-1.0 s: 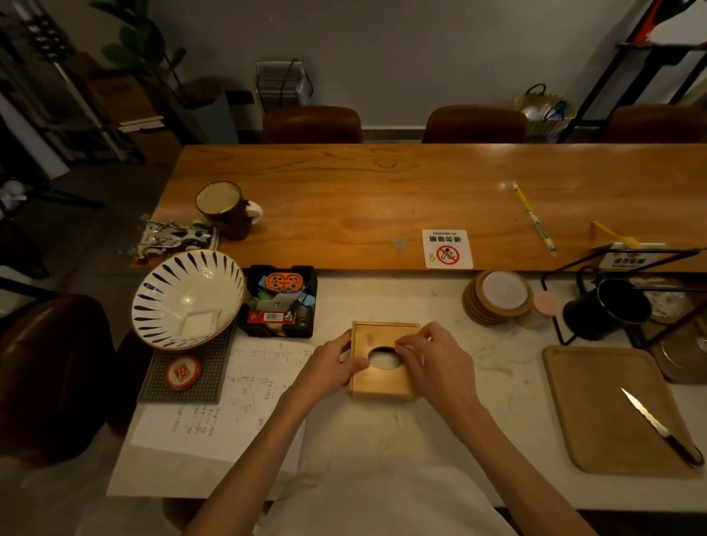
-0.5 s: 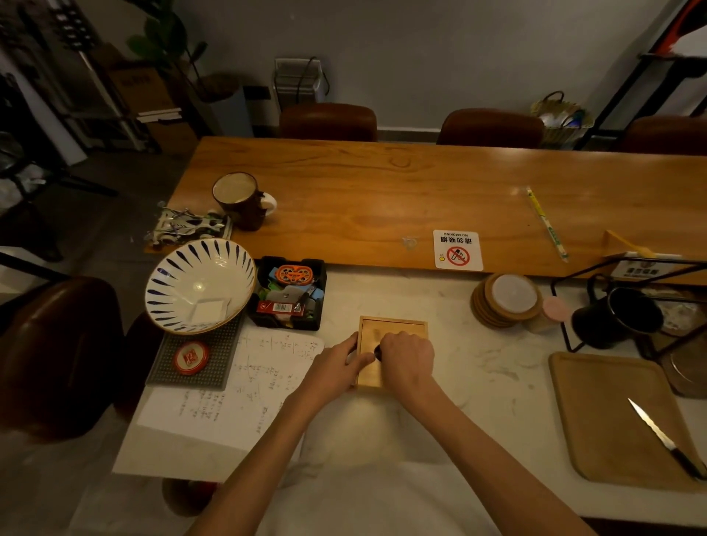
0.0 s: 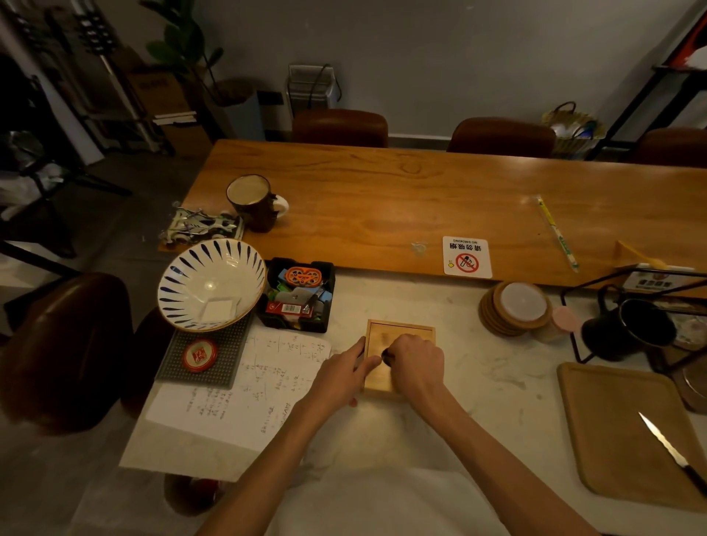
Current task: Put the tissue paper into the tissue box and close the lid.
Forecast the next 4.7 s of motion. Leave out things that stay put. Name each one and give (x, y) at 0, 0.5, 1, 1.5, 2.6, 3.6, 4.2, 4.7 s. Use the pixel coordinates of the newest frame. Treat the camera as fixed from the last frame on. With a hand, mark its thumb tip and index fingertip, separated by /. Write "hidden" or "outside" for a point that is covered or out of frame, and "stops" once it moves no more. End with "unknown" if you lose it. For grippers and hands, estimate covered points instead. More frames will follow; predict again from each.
left hand: (381, 355)/(376, 335) (380, 355)/(375, 336) (382, 355)/(369, 325) (392, 349)/(392, 348) (389, 344)/(387, 347) (384, 346)/(384, 347) (380, 330)/(371, 306) (378, 347)/(367, 328)
right hand: (393, 349)/(395, 357) (398, 350)/(395, 357) (420, 350)/(418, 349) (410, 361)/(411, 346) (415, 348)/(416, 346) (419, 353)/(419, 347) (436, 330)/(434, 313) (430, 349)/(436, 330)

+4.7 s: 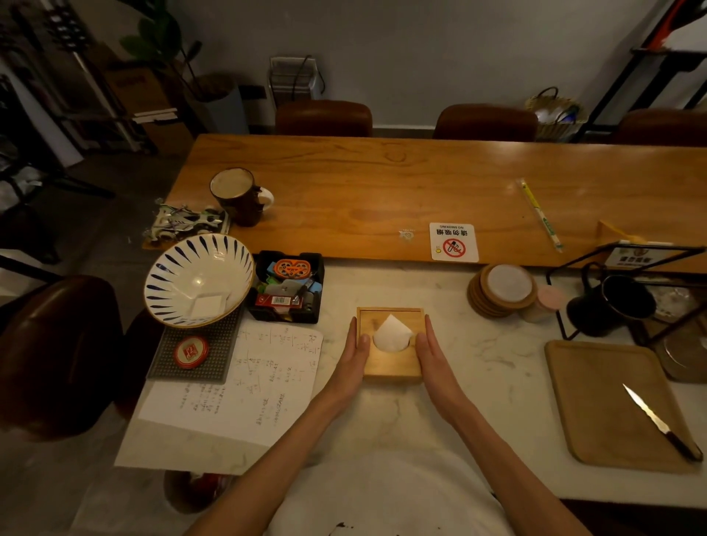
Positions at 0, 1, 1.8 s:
wooden tissue box: (391, 344) (394, 300) (396, 282)
white tissue paper: (392, 334) (394, 288) (396, 270)
left hand: (369, 334)/(357, 317) (379, 303)/(359, 282) (381, 303)/(372, 270)
right hand: (420, 333)/(425, 315) (415, 300)/(425, 282) (414, 310)/(415, 281)

